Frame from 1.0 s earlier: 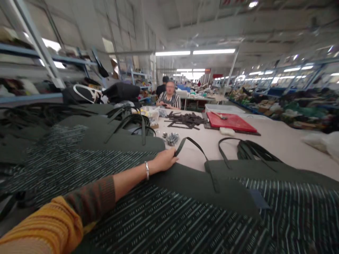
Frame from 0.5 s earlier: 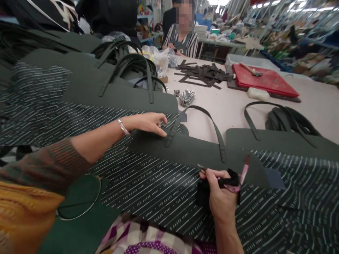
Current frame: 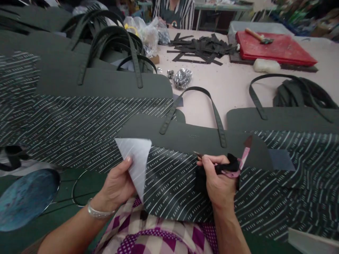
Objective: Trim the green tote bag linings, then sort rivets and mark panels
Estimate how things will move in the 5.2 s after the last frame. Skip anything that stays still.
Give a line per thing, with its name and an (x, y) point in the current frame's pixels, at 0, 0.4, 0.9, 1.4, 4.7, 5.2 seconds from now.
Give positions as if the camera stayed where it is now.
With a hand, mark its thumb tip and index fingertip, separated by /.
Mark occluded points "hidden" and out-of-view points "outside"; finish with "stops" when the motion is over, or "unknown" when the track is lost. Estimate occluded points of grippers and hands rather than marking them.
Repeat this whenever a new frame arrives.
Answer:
pink-handled snips with black cloth wrap: (231, 169) (230, 171) (231, 172) (228, 171) hidden outside
green tote panel with striped lining: (183, 159) (185, 158) (187, 164) (187, 165) (89, 101) (89, 101)
green tote panel with striped lining: (299, 143) (299, 143) (299, 143) (299, 143) (289, 147) (192, 156)
left hand: (136, 153)/(141, 155) (168, 145)/(173, 142) (166, 147)/(172, 144) (167, 148)/(172, 144) (281, 128)/(282, 124) (157, 128)/(152, 120)

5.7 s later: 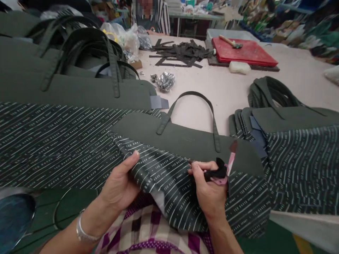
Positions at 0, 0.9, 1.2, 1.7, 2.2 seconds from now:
green tote panel with striped lining: (185, 164) (187, 156) (189, 157) stops

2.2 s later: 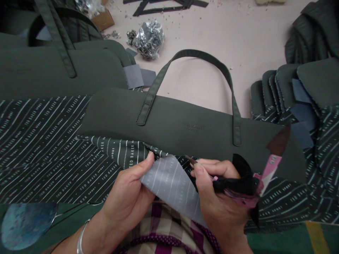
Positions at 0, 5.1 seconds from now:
green tote panel with striped lining: (185, 159) (42, 144)
green tote panel with striped lining: (326, 111) (261, 122)
left hand: (155, 153)/(164, 155) (262, 71)/(243, 70)

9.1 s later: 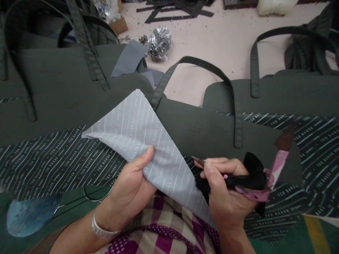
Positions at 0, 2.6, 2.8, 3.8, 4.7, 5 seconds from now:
pink-handled snips with black cloth wrap: (252, 183) hidden hidden (268, 194) (282, 206) (276, 206)
green tote panel with striped lining: (190, 158) (65, 129) stops
green tote panel with striped lining: (299, 119) (252, 131) (222, 144) (198, 159) stops
left hand: (154, 147)/(163, 141) (295, 64)/(278, 55) (279, 79)/(268, 62) (160, 162)/(161, 162) (166, 149)/(177, 143) (185, 154)/(193, 157)

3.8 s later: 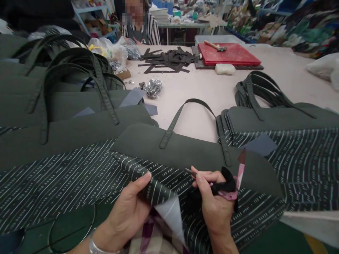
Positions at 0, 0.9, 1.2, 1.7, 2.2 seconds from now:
pink-handled snips with black cloth wrap: (227, 189) (236, 197) stops
left hand: (153, 174)/(154, 173) (158, 164)/(167, 159) (173, 167)/(180, 170) stops
right hand: (200, 175)/(200, 183) (207, 181)/(209, 186) (202, 183)/(204, 186) stops

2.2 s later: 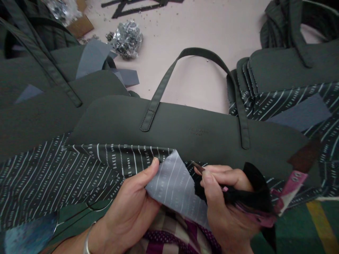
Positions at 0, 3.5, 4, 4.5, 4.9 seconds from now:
pink-handled snips with black cloth wrap: (256, 205) hidden hidden hidden (218, 158)
green tote panel with striped lining: (303, 90) (268, 105) (260, 101) (192, 125) (175, 135)
left hand: (163, 158)/(177, 158) (336, 39)/(297, 40) (325, 21)/(302, 22) (197, 43)/(189, 39) (109, 102)/(115, 87)

